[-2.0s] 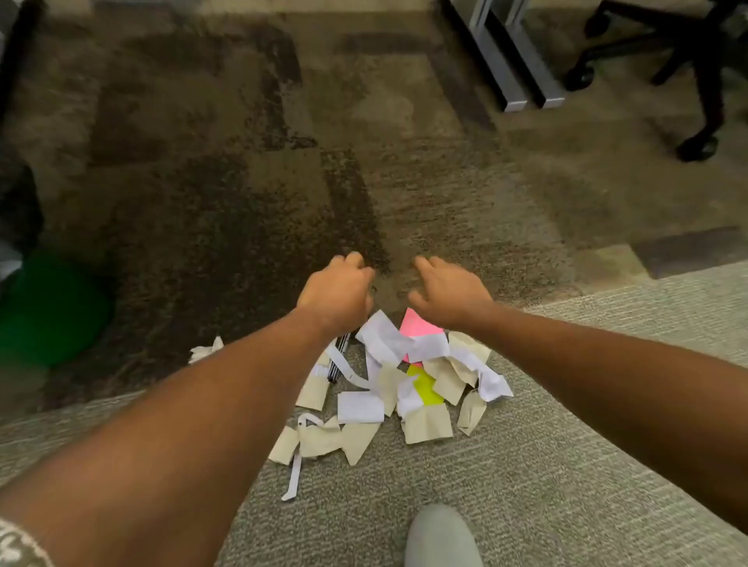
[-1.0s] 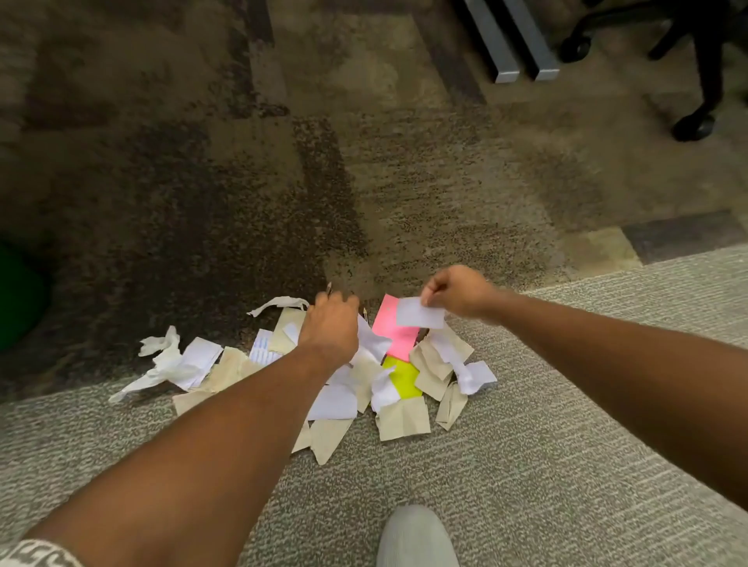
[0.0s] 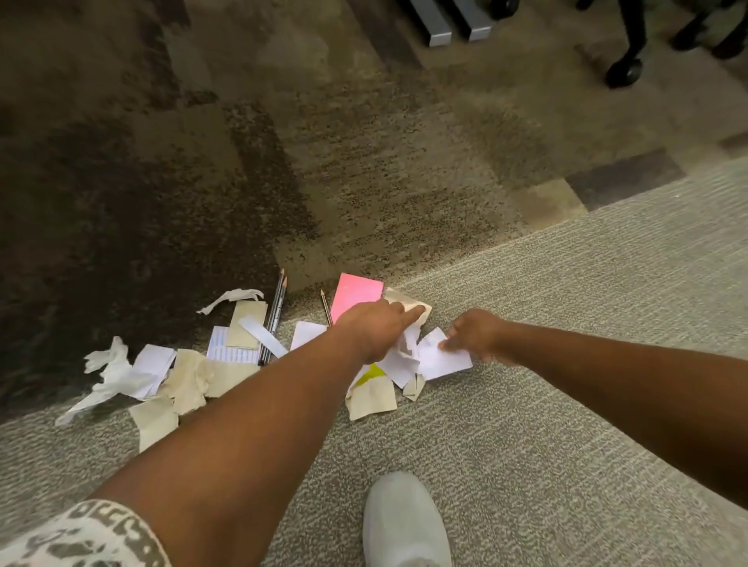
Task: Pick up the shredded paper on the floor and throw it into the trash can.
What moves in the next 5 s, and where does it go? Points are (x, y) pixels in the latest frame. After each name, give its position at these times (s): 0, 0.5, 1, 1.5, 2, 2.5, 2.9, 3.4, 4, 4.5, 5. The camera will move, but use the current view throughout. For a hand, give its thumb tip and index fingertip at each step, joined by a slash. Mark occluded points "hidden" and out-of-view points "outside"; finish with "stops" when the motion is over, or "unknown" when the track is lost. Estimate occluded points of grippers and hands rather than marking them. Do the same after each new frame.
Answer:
bunch of white paper scraps and strips: (403, 351) (383, 281) (328, 271) (300, 275) (239, 261) outside outside outside stops
bunch of white and beige paper scraps: (443, 355) (443, 332) (400, 354) (402, 358) (338, 283) (55, 224) outside hidden hidden hidden hidden
bunch of crumpled paper scraps: (109, 379) (109, 379) (109, 379) (109, 379) (109, 379) (109, 379) (109, 379) (109, 379) (109, 379) (127, 372) (145, 365)
left hand: (381, 331)/(421, 300) (362, 286)/(362, 292) (314, 282)/(316, 286) (286, 283)/(286, 284) (221, 276)/(226, 283) outside outside outside outside (100, 351)/(105, 335) (153, 394)/(128, 327)
right hand: (440, 348)/(449, 343) (444, 320)/(443, 324) (396, 340)/(398, 333) (397, 341)/(395, 331) (352, 271)/(341, 271) (80, 205)/(113, 190) outside outside (1, 255)/(15, 255) (175, 388)/(162, 349) (191, 366)/(190, 358)

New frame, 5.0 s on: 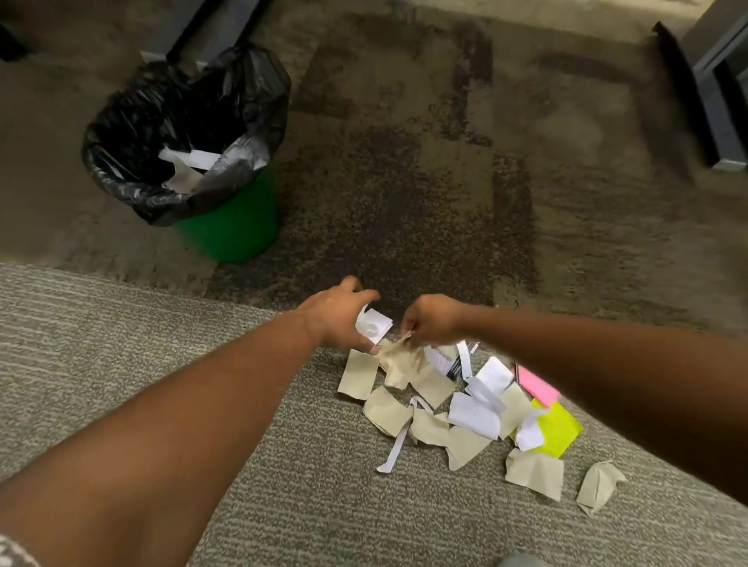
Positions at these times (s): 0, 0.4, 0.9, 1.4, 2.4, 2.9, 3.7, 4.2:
bunch of crumpled paper scraps: (370, 324) (380, 312) (367, 328) (379, 350) (374, 329) (267, 137) hidden hidden
bunch of beige paper scraps: (401, 360) (447, 332) (442, 310) (423, 367) (419, 304) (275, 101) hidden hidden
black trash bag: (187, 134) (187, 134) (187, 134) (187, 134) (187, 134) (187, 134) (204, 131) (194, 132)
left hand: (375, 350)/(376, 289) (370, 317)/(381, 311) (376, 307)/(385, 302) (384, 371)/(379, 322) (366, 334)/(363, 335) (269, 145)/(259, 147) (165, 109)/(164, 134) (249, 243)/(253, 159)
right hand: (408, 345)/(405, 338) (450, 316)/(454, 308) (452, 301)/(442, 286) (415, 347)/(403, 347) (426, 290)/(420, 281) (306, 109)/(312, 103) (274, 133)/(267, 124) (298, 179)/(296, 178)

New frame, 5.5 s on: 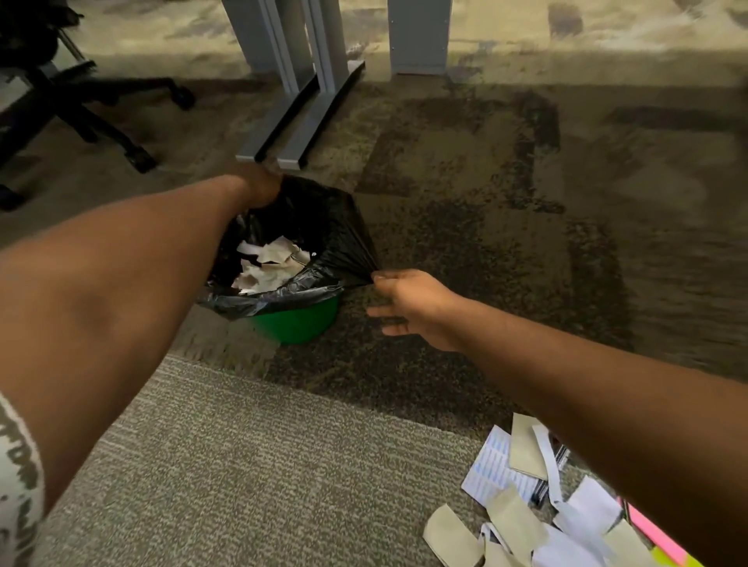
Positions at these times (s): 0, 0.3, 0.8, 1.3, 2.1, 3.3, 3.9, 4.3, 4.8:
bunch of beige scraps with a white strip: (466, 542) (466, 542) (466, 542) (466, 542) (461, 560) (452, 500) (447, 550) (443, 546) (427, 527)
bunch of beige and white paper pieces: hidden hidden hidden (516, 538) (510, 547) (539, 459) outside (601, 500) outside
black trash bag: (289, 248) (270, 256) (271, 255) (254, 268) stops
left hand: (281, 166)/(261, 180) (224, 190)/(221, 200) (155, 201)/(150, 225) (345, 219)/(328, 260) (491, 521)/(473, 503) (469, 497)/(471, 486) (448, 552)/(474, 531) (444, 546)/(456, 508) (424, 524)/(429, 488)
right hand: (375, 280)/(369, 275) (373, 287)/(364, 284) (388, 278)/(376, 274) (458, 390)/(445, 379) (505, 494)/(503, 486) (542, 439)/(542, 430) (619, 536)/(596, 517) (604, 470)/(591, 434) (566, 556)/(551, 511)

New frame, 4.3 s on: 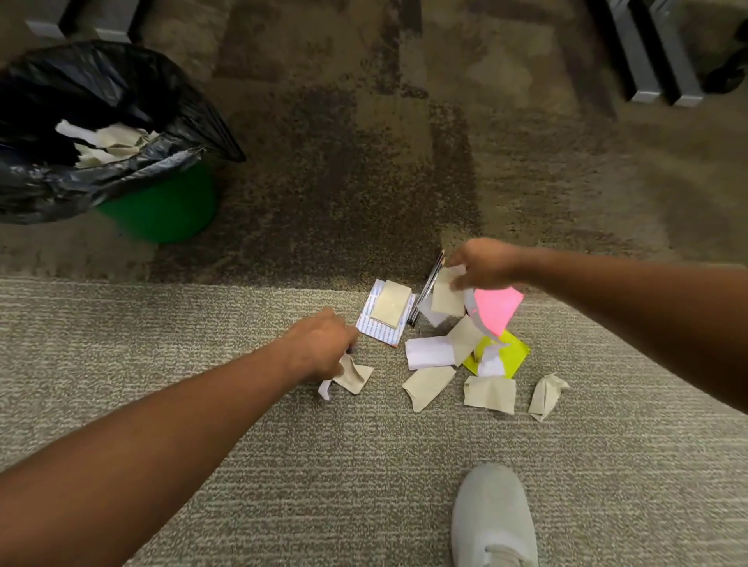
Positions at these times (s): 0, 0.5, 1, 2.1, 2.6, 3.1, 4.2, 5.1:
bunch of beige scraps with a white strip: (347, 375) (333, 367) (350, 330) (35, 67) hidden hidden hidden hidden
bunch of beige and white paper pieces: (445, 295) (431, 358) (418, 348) (94, 53) hidden hidden hidden hidden
bunch of flat paper scraps: (428, 386) (428, 386) (428, 386) (428, 386) (428, 386) (428, 386) (434, 384) (502, 364)
bunch of beige paper pieces: hidden hidden hidden (457, 341) (457, 341) (457, 341) (509, 333) (548, 398)
left hand: (345, 366)/(352, 340) (327, 356)/(330, 334) (347, 323)/(347, 306) (39, 69)/outside (93, 94)/(102, 105) (323, 201)/(321, 210) (438, 386)/(456, 357) (507, 359)/(504, 335)
right hand: (451, 283)/(444, 264) (428, 343)/(420, 323) (420, 334)/(416, 323) (128, 48)/(129, 44) (197, 91)/(203, 96) (375, 238)/(370, 228) (515, 332)/(513, 323) (564, 397)/(548, 384)

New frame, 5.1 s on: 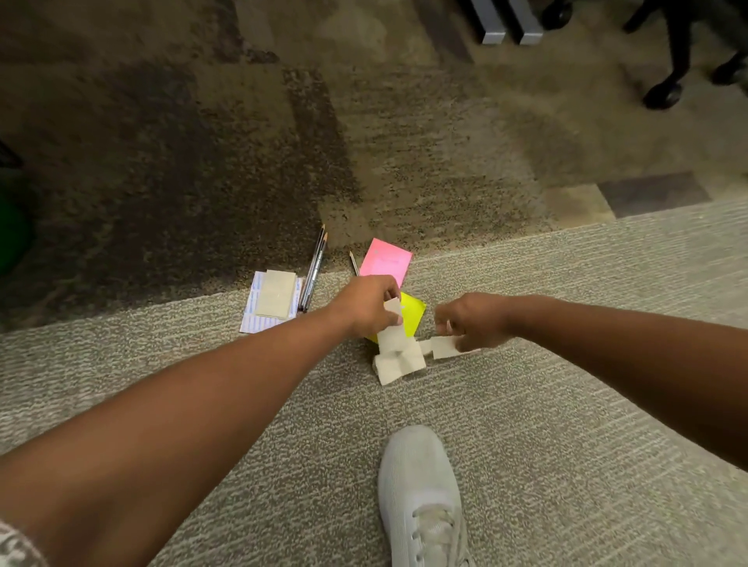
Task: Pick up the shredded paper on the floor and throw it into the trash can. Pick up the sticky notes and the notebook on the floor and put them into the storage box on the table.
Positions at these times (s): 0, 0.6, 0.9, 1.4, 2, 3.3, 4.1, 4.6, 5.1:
bunch of flat paper scraps: (393, 327) (363, 290) (303, 258) (290, 292) (288, 298) (246, 270) outside outside outside
bunch of beige paper pieces: (444, 347) (400, 370) (388, 387) (382, 319) (381, 278) (315, 187) outside outside outside
left hand: (401, 321)/(396, 298) (357, 279)/(359, 268) (297, 253)/(280, 233) (288, 286)/(271, 265) (280, 294)/(276, 275) (240, 277)/(238, 269) outside outside outside
right hand: (459, 342)/(444, 334) (423, 372)/(410, 356) (399, 370)/(395, 366) (398, 317)/(394, 310) (398, 282)/(394, 273) (319, 197)/(319, 172) outside outside (39, 102)/(43, 97)

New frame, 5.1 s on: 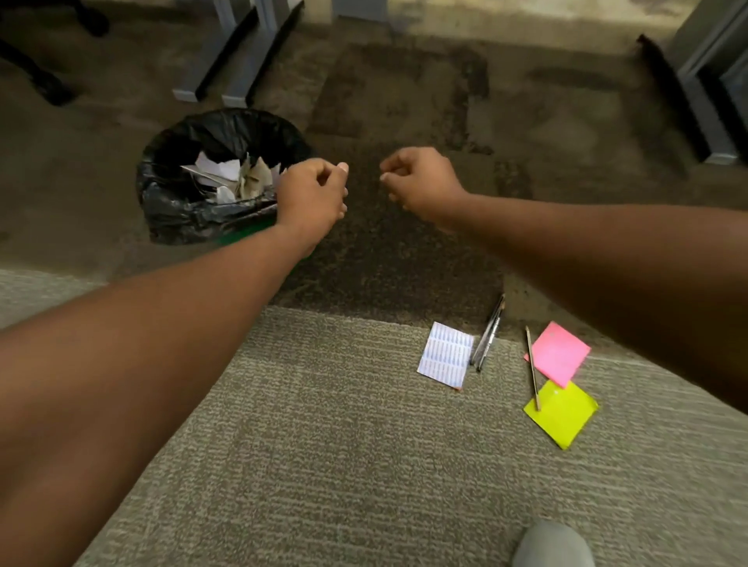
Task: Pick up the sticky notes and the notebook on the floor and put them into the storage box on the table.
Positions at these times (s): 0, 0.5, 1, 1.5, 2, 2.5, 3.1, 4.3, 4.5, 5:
pink sticky note pad: (559, 353) (559, 353) (551, 353) (548, 366) (543, 370) (547, 326) (494, 337) (487, 329) (499, 319) (478, 260)
yellow sticky note pad: (561, 412) (561, 412) (561, 412) (561, 412) (561, 412) (561, 412) (561, 412) (556, 344) (539, 315) (508, 277)
small striped notebook: (445, 355) (445, 355) (455, 354) (451, 352) (440, 340) (478, 337) (481, 366) (482, 361) (499, 352) (497, 310)
left hand: (342, 162)/(346, 185) (442, 266)/(439, 270) (463, 358)/(437, 322) (461, 375)/(427, 330) (425, 320)/(418, 322) (461, 314)/(465, 323) (476, 328)/(481, 327) (471, 319)/(474, 314) (488, 311)/(491, 309) (480, 271)/(488, 268)
right hand: (383, 174)/(381, 170) (522, 300)/(524, 302) (549, 367)/(565, 326) (580, 352)/(575, 355) (550, 382)/(575, 374) (561, 308)/(557, 315) (544, 355)/(562, 357) (584, 335)/(579, 337) (570, 299)/(563, 304) (543, 235)/(530, 236)

